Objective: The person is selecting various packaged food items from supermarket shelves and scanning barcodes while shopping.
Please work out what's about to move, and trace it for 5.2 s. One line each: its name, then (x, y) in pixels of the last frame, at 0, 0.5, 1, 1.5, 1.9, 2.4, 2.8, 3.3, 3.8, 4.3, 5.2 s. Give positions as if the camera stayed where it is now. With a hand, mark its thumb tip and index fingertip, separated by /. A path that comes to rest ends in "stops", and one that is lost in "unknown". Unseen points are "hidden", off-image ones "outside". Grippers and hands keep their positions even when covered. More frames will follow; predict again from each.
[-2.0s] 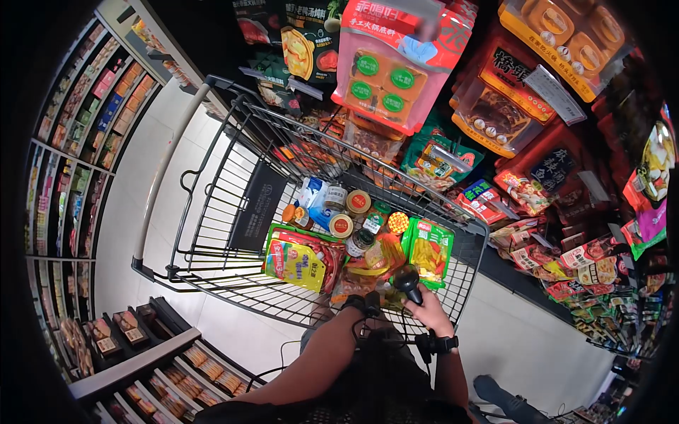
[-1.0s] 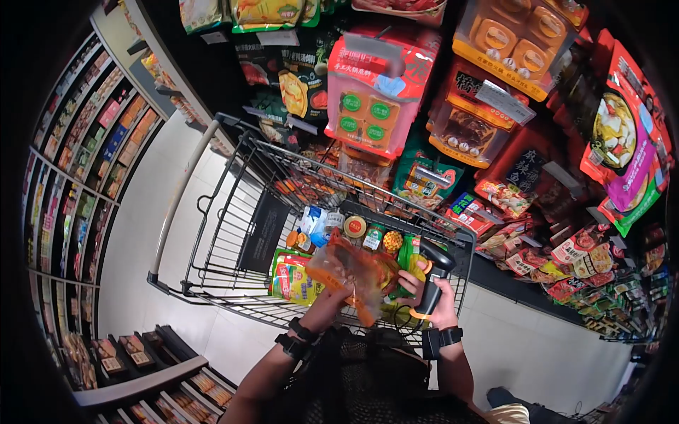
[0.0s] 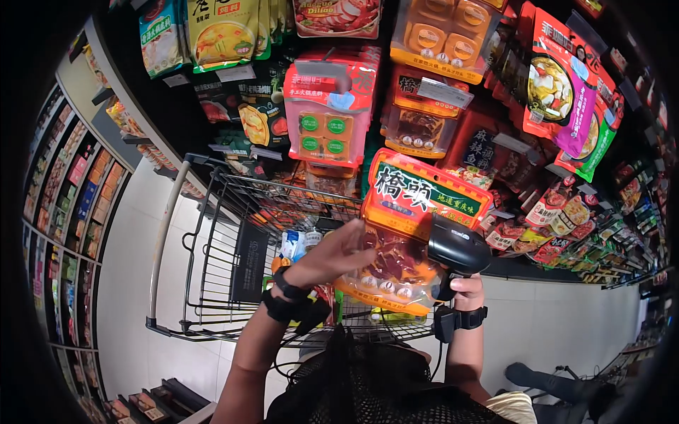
orange hot pot base packet: (408, 233) (409, 226) (379, 205) (362, 213) (277, 236) (267, 250) (271, 251) (387, 212) (438, 150) (433, 133) (433, 141)
black handheld barcode scanner: (456, 252) (470, 255) (459, 251) (437, 289) (374, 338) (367, 329) (367, 327) (444, 236) (484, 182) (479, 159) (475, 165)
left hand: (373, 250)/(380, 224) (380, 243)/(382, 231) (353, 224)/(350, 209) (328, 198)/(349, 202) (316, 223)/(341, 236) (299, 229)/(324, 240) (311, 221)/(340, 227) (350, 200)/(355, 207) (419, 157)/(415, 141) (414, 143)/(407, 125) (411, 147)/(406, 133)
right hand: (456, 281)/(446, 244) (462, 289)/(457, 242) (454, 281)/(446, 243) (436, 314)/(422, 264) (378, 371)/(360, 320) (380, 365)/(365, 341) (381, 358)/(365, 327) (420, 258)/(424, 239) (462, 187)/(469, 180) (462, 165)/(467, 161) (457, 167)/(462, 165)

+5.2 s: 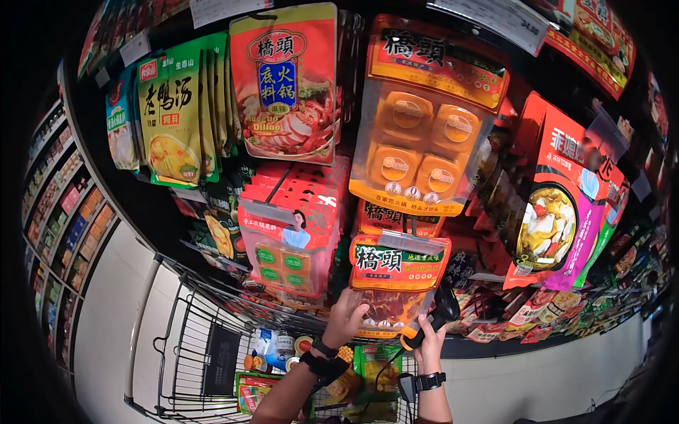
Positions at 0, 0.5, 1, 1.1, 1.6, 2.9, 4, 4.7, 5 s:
orange hot pot base packet: (395, 288) (388, 281) (398, 299) (401, 295) (391, 283) (396, 292) (394, 274) (399, 251) (389, 250)
black handheld barcode scanner: (442, 308) (430, 309) (422, 331) (423, 328) (423, 314) (428, 320) (431, 307) (434, 312) (442, 361)
left hand: (366, 302)/(363, 283) (360, 290)/(356, 273) (358, 306)/(355, 291) (362, 304)/(359, 289) (359, 291)/(356, 275) (362, 298)/(361, 287) (368, 280)/(366, 268) (379, 255)/(370, 246) (351, 307)/(338, 292)
right hand: (421, 313)/(428, 308) (413, 310)/(420, 302) (406, 325)/(415, 318) (408, 323)/(416, 317) (408, 312)/(415, 305) (411, 314)/(422, 306) (415, 303)/(423, 296) (418, 314)/(422, 308) (427, 370)/(431, 358)

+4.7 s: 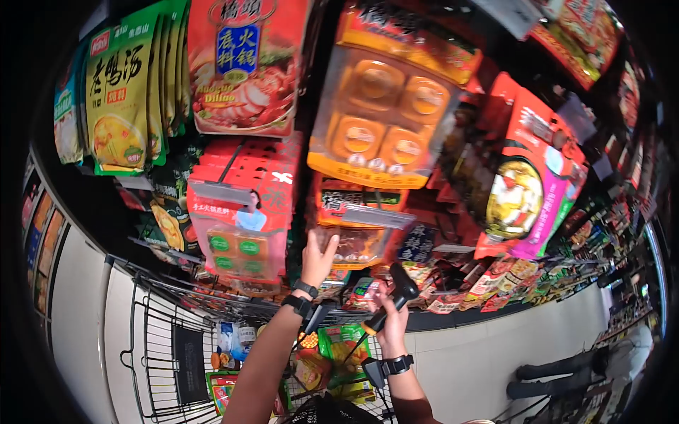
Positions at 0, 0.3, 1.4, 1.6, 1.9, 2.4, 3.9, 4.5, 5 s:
black handheld barcode scanner: (399, 289) (410, 327) hidden hidden hidden outside hidden outside outside
wire shopping cart with groceries: (255, 350) (255, 350) (255, 350) (255, 350) (255, 350) (236, 349) hidden (248, 350) (249, 345)
left hand: (335, 235)/(324, 227) (312, 294)/(296, 279) unknown
right hand: (383, 294)/(386, 287) (403, 350)/(403, 337) unknown

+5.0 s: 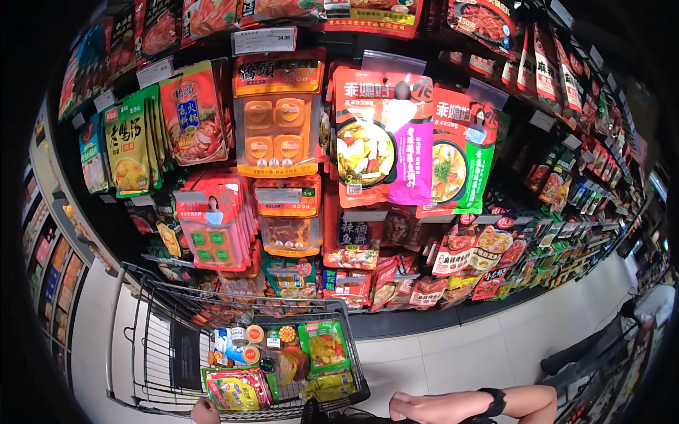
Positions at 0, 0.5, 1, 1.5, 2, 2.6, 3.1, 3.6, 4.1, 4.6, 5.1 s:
wire shopping cart with groceries: (241, 344) (235, 371) (219, 377) (227, 368) (225, 365) (228, 368) (227, 368) (229, 372) (241, 382) (271, 394) (309, 400)
left hand: (208, 401)/(206, 402) (213, 421)/(208, 422) (207, 415)/(208, 417) (205, 410)/(206, 411) (203, 410)/(204, 411) (207, 411)/(208, 412) (207, 411)/(208, 413) (215, 414)/(213, 416) outside outside outside
right hand: outside/(395, 420) outside outside outside outside outside/(368, 423) (353, 379)/(359, 373) (359, 376)/(360, 373) (378, 389)/(380, 387) (404, 401)/(407, 399) (434, 401)/(435, 397)

